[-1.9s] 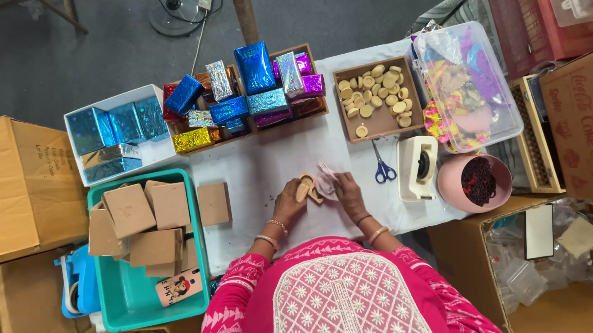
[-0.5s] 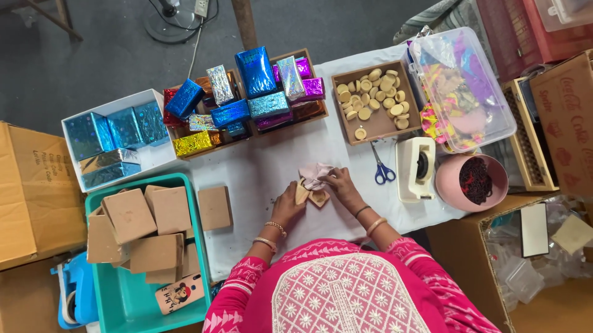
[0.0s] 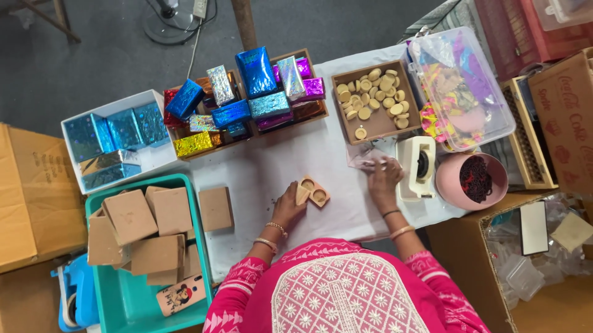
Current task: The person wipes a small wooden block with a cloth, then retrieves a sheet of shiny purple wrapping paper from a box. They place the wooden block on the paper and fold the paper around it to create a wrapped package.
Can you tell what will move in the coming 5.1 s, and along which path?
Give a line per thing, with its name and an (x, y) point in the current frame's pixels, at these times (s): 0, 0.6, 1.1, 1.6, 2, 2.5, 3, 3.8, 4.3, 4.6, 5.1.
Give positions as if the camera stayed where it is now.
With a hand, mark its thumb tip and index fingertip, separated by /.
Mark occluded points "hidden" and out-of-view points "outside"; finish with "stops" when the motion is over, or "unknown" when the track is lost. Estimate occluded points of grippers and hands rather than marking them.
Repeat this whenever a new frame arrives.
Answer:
small wooden block with swivel lid: (313, 192) (312, 193) (316, 193) (314, 176) (312, 177) (308, 174) stops
pale pink cloth: (365, 160) (372, 154) (372, 154) (372, 154) (372, 154) (372, 154) (337, 164) (352, 161) stops
small round wooden cup: hidden hidden hidden hidden (348, 138) (313, 181) (320, 188) (305, 167) (302, 164) (303, 163) hidden
left hand: (306, 203)/(296, 182) (301, 209)/(303, 186) (301, 210)/(304, 187) (302, 184)/(301, 162) (305, 180)/(301, 168) (321, 186)/(317, 173) (327, 194)/(319, 178) (308, 174)/(302, 160) (307, 169)/(302, 164) (312, 167)/(305, 165) (334, 146)/(332, 145)
right hand: (371, 175)/(374, 159) (325, 206)/(321, 183) (365, 146)/(366, 142) (349, 125)/(352, 118) (349, 135)/(353, 131) (329, 172)/(330, 170) (344, 180)/(340, 170) (358, 174)/(358, 162) stops

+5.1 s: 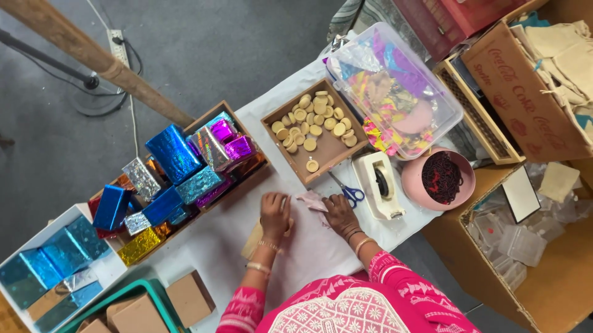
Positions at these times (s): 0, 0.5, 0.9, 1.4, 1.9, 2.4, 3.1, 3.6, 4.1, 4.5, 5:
small wooden block with swivel lid: (283, 225) (283, 225) (283, 225) (283, 225) (283, 225) (283, 225) (267, 228) stops
pale pink cloth: (313, 202) (318, 206) (313, 206) (313, 204) (281, 262) (301, 224) (307, 209) (307, 209) (304, 208) (267, 219) (276, 207)
small round wooden cup: hidden hidden hidden (271, 256) (274, 251) (277, 245) (278, 228) hidden hidden hidden hidden
left hand: (289, 198)/(286, 197) (328, 134)/(334, 121) (324, 145)/(324, 139) (280, 256)/(276, 251) (294, 265)/(273, 242) (286, 248)/(273, 233) (262, 254)/(247, 242) (283, 248)/(265, 239) (275, 243)/(258, 230) (273, 238)/(261, 229) (278, 243)/(258, 229)
right hand: (325, 211)/(323, 199) (321, 214)/(323, 202) (322, 213)/(322, 201) (325, 212)/(323, 201) (294, 273)/(284, 260) (316, 235)/(311, 222) (285, 242)/(283, 218) (284, 236)/(283, 223) (304, 230)/(301, 213) (269, 244)/(258, 230) (282, 229)/(276, 214)

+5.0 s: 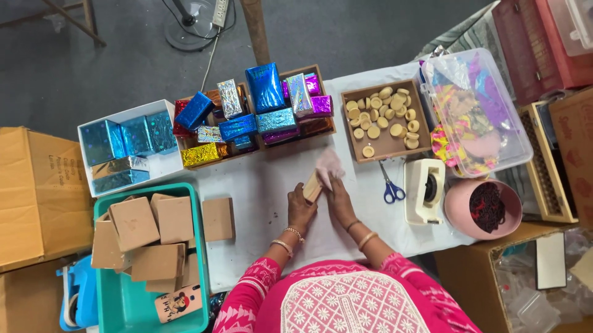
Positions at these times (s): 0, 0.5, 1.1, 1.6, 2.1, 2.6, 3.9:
small wooden block with swivel lid: (314, 186) (315, 173) (302, 171) stops
pale pink cloth: (329, 167) (366, 174) (357, 172) (347, 176) stops
left hand: (315, 202)/(302, 182) (319, 192)/(306, 172) (280, 252)/(273, 234) (255, 283)/(245, 266) (241, 314)/(240, 313) (214, 324)/(197, 330) outside
right hand: (327, 189)/(327, 173) (371, 192)/(369, 184) (350, 197)/(357, 175) (352, 191)/(357, 169) (350, 187)/(358, 165) (351, 184)/(359, 162) (358, 180)/(364, 161)

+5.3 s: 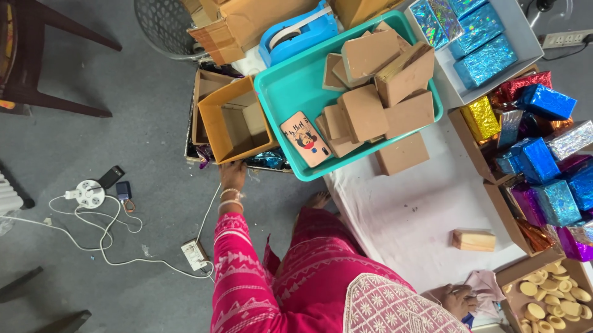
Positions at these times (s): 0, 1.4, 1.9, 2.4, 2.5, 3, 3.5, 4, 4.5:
left hand: (246, 162)/(243, 156) (259, 163)/(253, 165) (267, 160)/(263, 155) (282, 158)/(283, 154) (285, 158)/(286, 145) (273, 167)/(273, 161) (261, 163)/(261, 158) (284, 171)/(288, 166) (294, 161)/(289, 157)
right hand: (449, 282)/(471, 288) (450, 285)/(474, 291) (453, 285)/(477, 289) (450, 291)/(473, 293) (451, 294)/(474, 295) (450, 292)/(474, 293) (448, 290)/(472, 292) stops

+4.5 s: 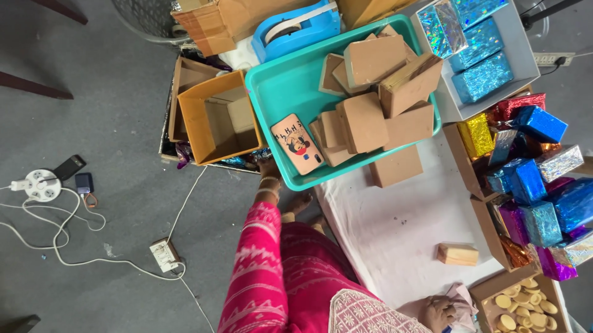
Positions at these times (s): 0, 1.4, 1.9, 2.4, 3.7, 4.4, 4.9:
shiny purple and silver wrapping sheet: (183, 154) (188, 136) (183, 136) (234, 178) (452, 292) (477, 332) (466, 307)
left hand: (282, 165)/(277, 160) (192, 141)/(181, 136) (176, 155)/(168, 154) (217, 179)/(219, 173) (377, 238)/(385, 243) (422, 262)/(433, 259) (414, 234)/(412, 240)

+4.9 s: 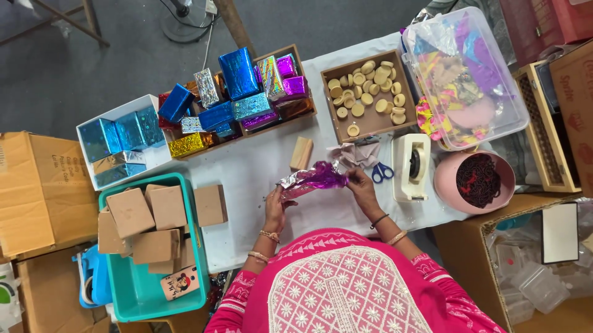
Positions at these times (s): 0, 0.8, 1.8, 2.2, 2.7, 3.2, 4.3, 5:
shiny purple and silver wrapping sheet: (315, 179) (303, 193) (301, 195) (302, 192) (305, 201) (307, 199) (320, 205) (315, 206)
left hand: (279, 185)/(289, 185) (300, 193)/(301, 188) (290, 185)/(291, 173) (287, 187)/(285, 174) (288, 184)/(292, 181) (287, 187)/(287, 184) (304, 193)/(305, 188) (303, 197)/(302, 191)
right hand: (345, 181)/(346, 176) (323, 188)/(322, 183) (319, 182)/(310, 180) (316, 183)/(319, 182) (314, 193)/(316, 187) (321, 193)/(325, 190) (323, 185)/(318, 189) (321, 185)/(321, 188)

